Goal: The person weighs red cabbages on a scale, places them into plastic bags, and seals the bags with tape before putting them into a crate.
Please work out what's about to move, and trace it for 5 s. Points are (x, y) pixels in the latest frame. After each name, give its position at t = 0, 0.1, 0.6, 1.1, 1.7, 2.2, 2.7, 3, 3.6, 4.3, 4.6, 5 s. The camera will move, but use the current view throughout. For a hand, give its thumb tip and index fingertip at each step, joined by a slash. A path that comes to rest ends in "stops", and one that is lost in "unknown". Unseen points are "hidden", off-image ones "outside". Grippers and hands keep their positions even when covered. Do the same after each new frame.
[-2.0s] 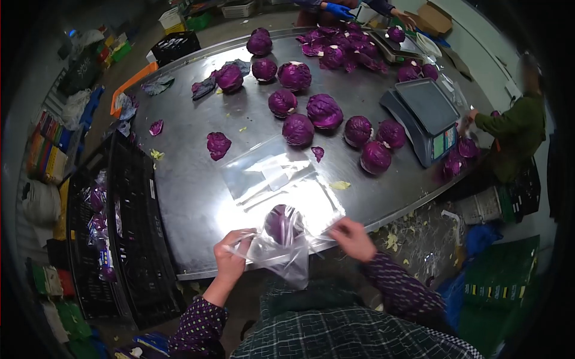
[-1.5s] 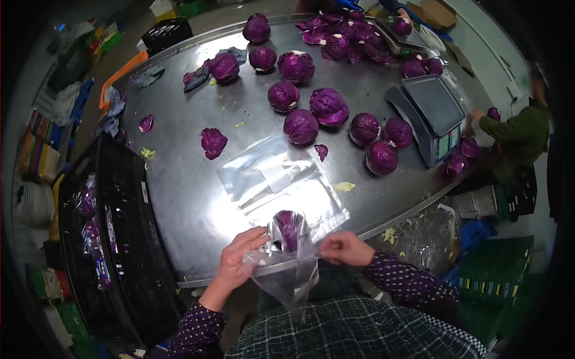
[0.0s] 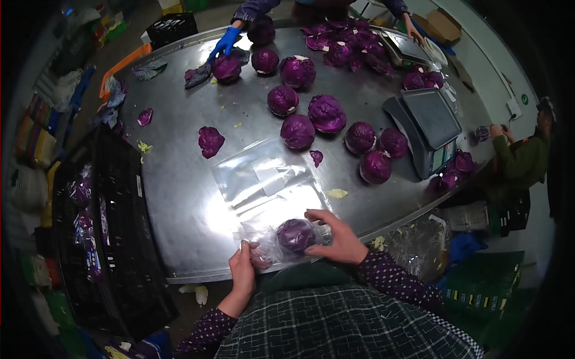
small red cabbage: (295, 235) (295, 237) (288, 239) (290, 239) (290, 242) (300, 236) (88, 225) (75, 251) hidden hidden hidden hidden
clear plastic bag with label: (280, 242) (280, 242) (276, 237) (284, 233) (293, 241) (299, 237) (73, 236) (68, 257) hidden hidden hidden hidden
large crinkled red cabbage: (327, 113) (327, 113) (327, 113) (327, 113) (327, 113) (327, 113) (327, 113) (327, 113) (327, 113) (327, 111) (335, 104) (426, 93)
left hand: (243, 242)/(259, 251) (244, 241)/(259, 250) (238, 237)/(253, 245) (237, 213)/(240, 221) (256, 221)/(252, 229) (284, 250)/(280, 220) (66, 243)/(69, 225) (57, 257)/(62, 251) (99, 240)/(102, 240) (305, 221)/(297, 205) (308, 233)/(298, 215) (305, 224)/(303, 213)
right hand: (309, 240)/(311, 217) (299, 236)/(296, 222) (294, 220)/(293, 208) (324, 202)/(326, 196) (339, 232)/(340, 222) (307, 237)/(305, 221) (140, 268)/(121, 225) (264, 217)/(267, 206) (269, 248)/(272, 238) (327, 127)/(340, 105) (341, 88)/(336, 89) (429, 88)/(441, 85)

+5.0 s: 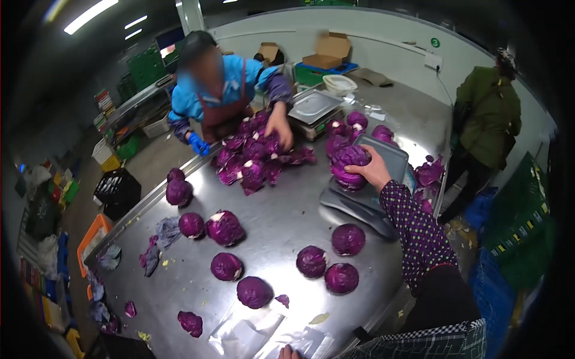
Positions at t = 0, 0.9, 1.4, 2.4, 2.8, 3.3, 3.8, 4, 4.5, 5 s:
large crinkled red cabbage: (350, 166) (370, 170) (370, 170) (322, 354) (323, 352) (302, 351) (297, 346) (294, 348) outside outside
clear plastic bag with label: (283, 350) (283, 350) (283, 350) (283, 350) (286, 354) (299, 353) (296, 348) (293, 348) outside outside
left hand: (303, 358)/(296, 352) (281, 358)/(285, 349) outside/(284, 352) outside/(296, 351) outside/(297, 357) outside/(331, 346) outside outside outside outside
right hand: (348, 168)/(359, 147) (327, 356)/(317, 347) (397, 154)/(416, 137) (335, 347)/(309, 343) (331, 352)/(310, 335) (315, 346)/(314, 322) (303, 332)/(304, 326) (297, 335)/(299, 329) outside outside

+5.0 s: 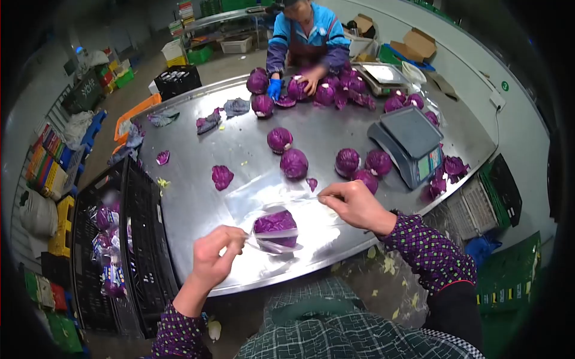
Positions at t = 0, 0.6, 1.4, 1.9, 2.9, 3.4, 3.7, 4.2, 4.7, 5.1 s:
large crinkled red cabbage: (276, 231) (285, 251) (285, 251) (285, 251) (281, 240) (288, 248) (288, 244) (290, 252) (294, 244) (173, 231)
clear plastic bag with label: (280, 229) (296, 270) (302, 269) (281, 261) (276, 242) (285, 245) (283, 241) (288, 250) (287, 246) (151, 241)
left hand: (244, 245)/(244, 244) (281, 303)/(275, 300) (273, 303)/(257, 265) (239, 251)/(250, 257) (235, 258)/(250, 256) (233, 257)/(250, 258) (234, 251)/(252, 252) (259, 269)/(270, 279) (290, 265)/(279, 249) (173, 269)/(159, 235)
right hand: (324, 199)/(324, 196) (293, 302)/(289, 294) (386, 294)/(386, 286) (337, 261)/(335, 255) (310, 233)/(305, 226) (320, 245)/(317, 247) (292, 209)/(288, 195) (311, 229)/(310, 225) (306, 232)/(302, 232) (201, 201)/(197, 197)

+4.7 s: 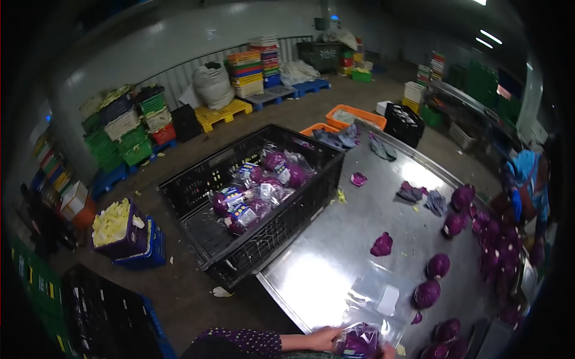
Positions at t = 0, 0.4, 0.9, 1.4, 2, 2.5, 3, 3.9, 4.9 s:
large crinkled red cabbage: (360, 341) (340, 267) (203, 167) hidden hidden hidden hidden hidden hidden
clear plastic bag with label: (360, 341) (329, 263) (201, 167) hidden hidden hidden hidden hidden hidden
round red cabbage: (438, 266) (438, 266) (438, 266) (438, 266) (438, 266) (445, 268) (458, 269) hidden hidden
round red cabbage: (447, 330) (447, 330) (447, 330) (447, 330) (447, 330) (447, 330) (453, 325) outside outside
left hand: (340, 348)/(349, 331) (314, 293)/(329, 256) (187, 160)/(193, 161) (207, 183)/(204, 185) (391, 315)/(399, 299) (447, 275)/(442, 257) (453, 276)/(448, 256) outside/(405, 346) (368, 343)/(371, 339)
right hand: (377, 345)/(375, 341) (379, 271)/(375, 261) (348, 253)/(349, 244) (360, 313)/(360, 309) (377, 344)/(378, 341) outside/(432, 357) (450, 326)/(464, 318) outside outside/(382, 354)

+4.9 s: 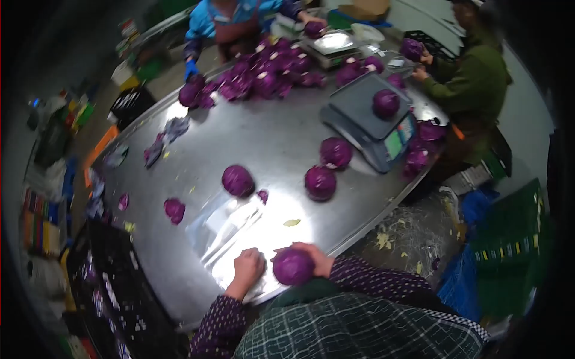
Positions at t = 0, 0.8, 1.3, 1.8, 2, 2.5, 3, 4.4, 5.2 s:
round red cabbage: (385, 103) (385, 103) (385, 103) (329, 146) (256, 258) (253, 253) hidden (241, 286) (241, 286)
round red cabbage: (293, 267) (266, 248) (229, 222) (226, 233) stops
clear plastic bag with label: (252, 256) (258, 249) (247, 241) (246, 243) (235, 243) (245, 261) (243, 247) (254, 295) (246, 300)
left hand: (262, 260)/(258, 256) (254, 283)/(258, 254) (235, 258)/(237, 228) (235, 263)/(240, 253) (233, 257)/(229, 236) (246, 268)/(238, 237) (250, 282)/(248, 252) (253, 341)/(251, 337) (250, 339)/(242, 342)
right hand: (293, 244)/(277, 253) (281, 251)/(285, 240) (374, 109)/(389, 89) (355, 141)/(329, 130) (280, 245)/(244, 239) (250, 237)/(240, 242) (236, 275)/(241, 264) (316, 310)/(314, 308) (253, 351)/(253, 344)

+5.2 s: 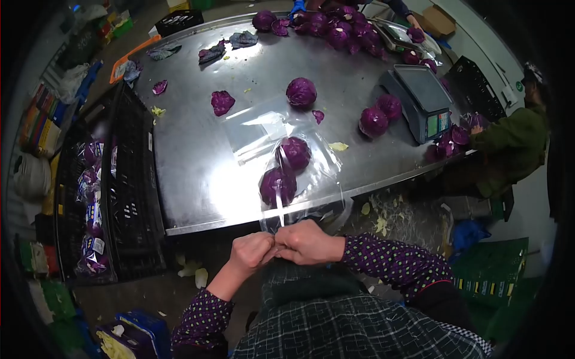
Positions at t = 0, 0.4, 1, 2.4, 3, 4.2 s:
round red cabbage: (278, 187) (278, 187) (276, 190) (82, 176) (94, 243) hidden
round red cabbage: (293, 154) (293, 154) (300, 161) (113, 136) hidden hidden
clear plastic bag with label: (298, 188) (288, 193) (284, 171) (80, 157) (94, 244) hidden
left hand: (279, 246)/(271, 245) (257, 247)/(235, 229) (239, 188)/(249, 195) (72, 197)/(67, 160) (89, 247)/(78, 237) (278, 191)/(245, 173)
right hand: (281, 261)/(284, 250) (419, 236)/(419, 228) (332, 180)/(333, 181) (190, 94)/(176, 89) (300, 147)/(313, 135) (307, 146)/(306, 144)

